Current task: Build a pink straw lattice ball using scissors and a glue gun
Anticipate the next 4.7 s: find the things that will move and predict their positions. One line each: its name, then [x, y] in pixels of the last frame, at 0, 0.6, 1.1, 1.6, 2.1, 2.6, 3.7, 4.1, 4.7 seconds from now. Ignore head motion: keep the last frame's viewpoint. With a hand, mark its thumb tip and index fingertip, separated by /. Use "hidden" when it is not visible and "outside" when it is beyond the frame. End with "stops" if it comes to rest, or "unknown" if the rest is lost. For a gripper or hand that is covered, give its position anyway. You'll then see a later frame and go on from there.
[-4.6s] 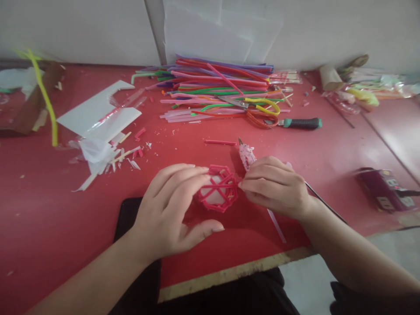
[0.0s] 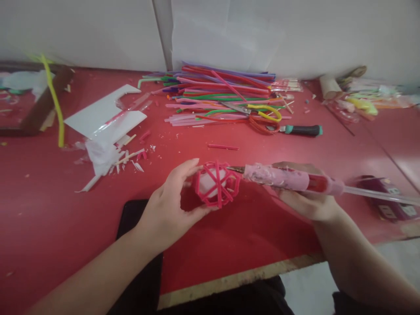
pink hot glue gun: [289, 179] [279, 191] [279, 191] [279, 191] [280, 188] [272, 153] [271, 163] [263, 159] [263, 159]
short pink straw piece: [222, 147] [222, 147] [222, 147] [222, 147] [222, 147] [222, 147] [235, 144] [239, 178] [231, 183]
left hand: [211, 203]/[196, 160] [209, 200]/[193, 161] [208, 199]/[195, 162] [206, 198]/[195, 163] [208, 198]/[197, 163] [220, 227]/[198, 161] [211, 141]/[213, 144] [210, 173]/[211, 179] [207, 185]/[208, 190]
right hand: [274, 190]/[278, 194] [273, 197]/[266, 193] [274, 197]/[271, 194] [274, 195]/[273, 194] [276, 192]/[274, 192] [286, 170]/[273, 153] [268, 166]/[265, 161] [259, 181]/[256, 182] [254, 180]/[248, 182]

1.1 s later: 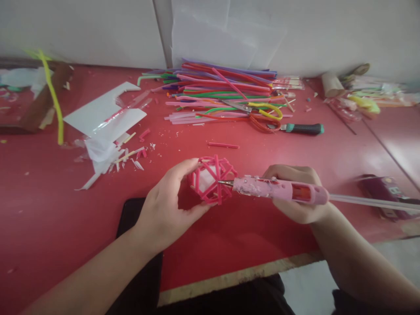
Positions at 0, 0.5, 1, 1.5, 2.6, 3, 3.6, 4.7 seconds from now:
pink straw lattice frame: [213, 180] [213, 180] [213, 180] [220, 188] stops
pink hot glue gun: [279, 190] [279, 189] [281, 187] [273, 151] [271, 162] [263, 158] stops
short pink straw piece: [222, 144] [222, 144] [222, 144] [222, 144] [236, 142] [240, 179] [232, 183] [223, 183]
left hand: [208, 197]/[195, 161] [206, 197]/[194, 161] [208, 197]/[196, 162] [220, 225]/[198, 159] [212, 140]/[213, 142] [210, 171]/[210, 177] [206, 184]/[208, 188] [192, 180]/[196, 185]
right hand: [274, 196]/[272, 193] [274, 194]/[273, 192] [276, 191]/[275, 191] [286, 168]/[273, 151] [268, 164]/[266, 160] [259, 179]/[256, 180] [254, 178]/[248, 181] [250, 182]/[246, 186]

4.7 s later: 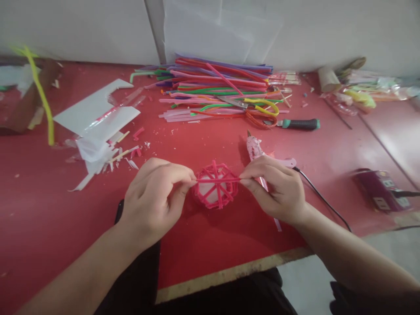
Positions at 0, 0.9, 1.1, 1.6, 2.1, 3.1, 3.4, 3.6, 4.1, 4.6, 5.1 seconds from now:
left hand: [187, 178]/[190, 183] [188, 178]/[177, 199] [187, 178]/[181, 195] [183, 180]/[187, 193] [182, 181]/[185, 196] [184, 182]/[187, 194] [185, 184]/[187, 196] [185, 185]/[188, 195] [186, 184]/[187, 190] [164, 164]/[167, 164] [186, 175]/[178, 193]

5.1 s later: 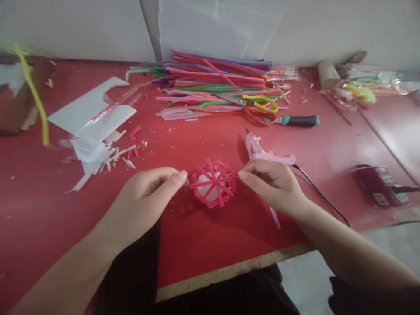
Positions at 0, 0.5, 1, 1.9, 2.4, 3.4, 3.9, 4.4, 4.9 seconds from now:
pink straw lattice frame: [214, 184] [215, 184] [219, 187] [220, 200] stops
left hand: [184, 174]/[177, 192] [202, 182]/[193, 198] [207, 190]/[197, 207] [202, 189]/[207, 171] [208, 200]/[215, 175] [212, 200]/[215, 177] [212, 200]/[215, 178] [206, 191]/[211, 176] [219, 223]/[210, 172]
right hand: [239, 173]/[242, 184] [232, 174]/[240, 189] [230, 175]/[240, 189] [239, 209]/[229, 207] [239, 220]/[229, 214] [233, 219]/[224, 206] [234, 219]/[225, 207] [244, 183]/[248, 184] [295, 143]/[290, 155]

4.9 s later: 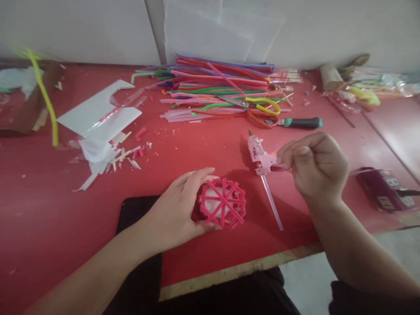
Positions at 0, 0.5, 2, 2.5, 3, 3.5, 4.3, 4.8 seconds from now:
pink straw lattice frame: [222, 202] [219, 187] [186, 159] [193, 162] [197, 165] [181, 155] [182, 164] [198, 179]
pink hot glue gun: [262, 158] [262, 158] [262, 158] [262, 158] [262, 158] [262, 158] [261, 159] [272, 163]
left hand: [221, 224]/[213, 173] [213, 208]/[210, 161] [202, 181]/[190, 150] [203, 184]/[193, 152] [209, 188]/[196, 152] [194, 174]/[185, 149] [190, 178]/[191, 160] [210, 206]/[210, 166]
right hand: [297, 145]/[293, 157] [298, 159]/[287, 180] [279, 147]/[275, 149] [252, 173]/[261, 178] [249, 183]/[254, 184] [251, 172]/[257, 185] [274, 167]/[265, 155] unknown

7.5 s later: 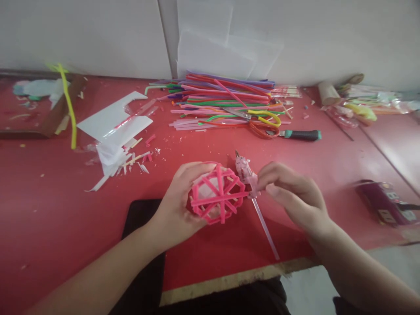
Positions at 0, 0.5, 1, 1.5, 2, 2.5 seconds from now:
pink straw lattice frame: hidden [217, 199] [217, 200] [218, 199] [218, 200] [213, 189]
right hand: [264, 185]/[258, 190] [247, 199]/[250, 203] [247, 199]/[251, 205] [249, 200]/[253, 206] [248, 200]/[254, 206] [254, 194]/[256, 197]

